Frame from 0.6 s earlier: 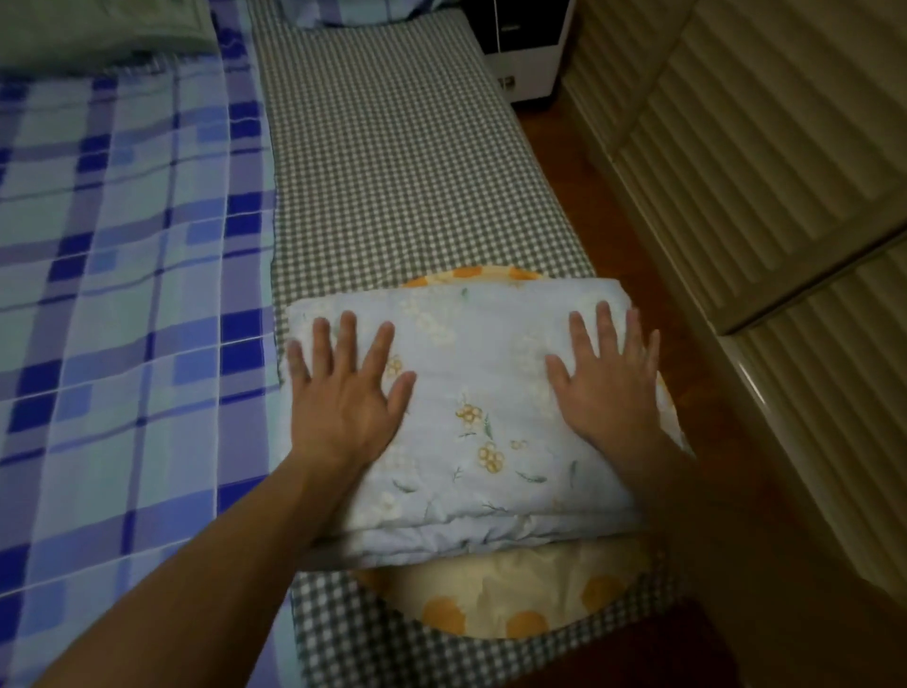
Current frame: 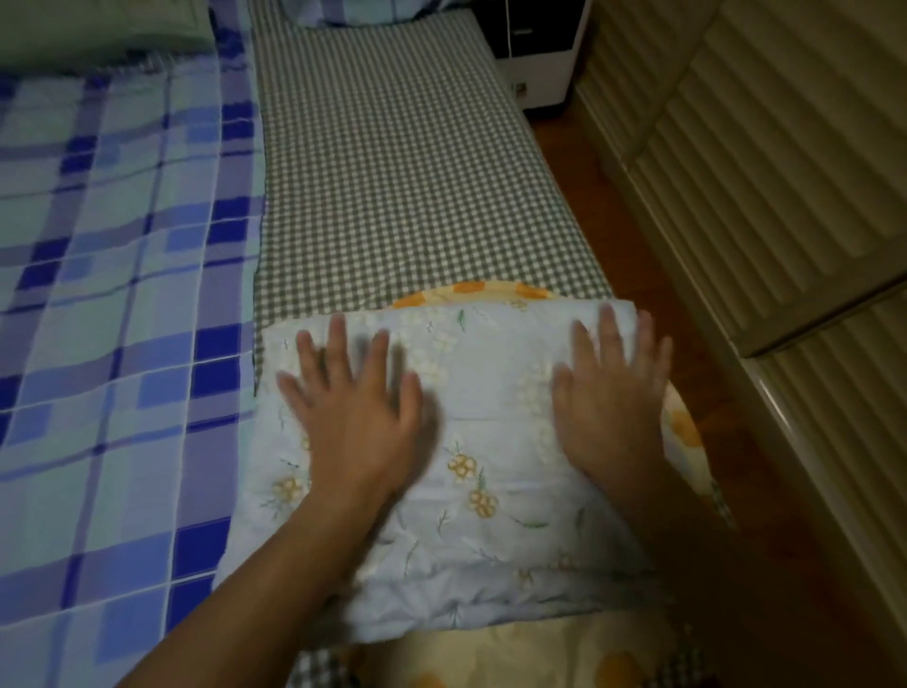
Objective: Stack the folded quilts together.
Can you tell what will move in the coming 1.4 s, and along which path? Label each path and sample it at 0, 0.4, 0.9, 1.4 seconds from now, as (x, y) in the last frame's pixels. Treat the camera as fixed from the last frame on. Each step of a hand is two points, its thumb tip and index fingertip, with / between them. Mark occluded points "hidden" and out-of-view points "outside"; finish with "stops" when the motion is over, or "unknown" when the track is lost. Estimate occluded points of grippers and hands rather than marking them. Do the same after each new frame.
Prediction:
left hand: (412, 375)/(384, 328) (473, 373)/(450, 334) (389, 491)/(362, 439) outside/(213, 646)
right hand: (559, 366)/(581, 323) (481, 360)/(504, 327) (552, 465)/(579, 422) (581, 664)/(602, 591)

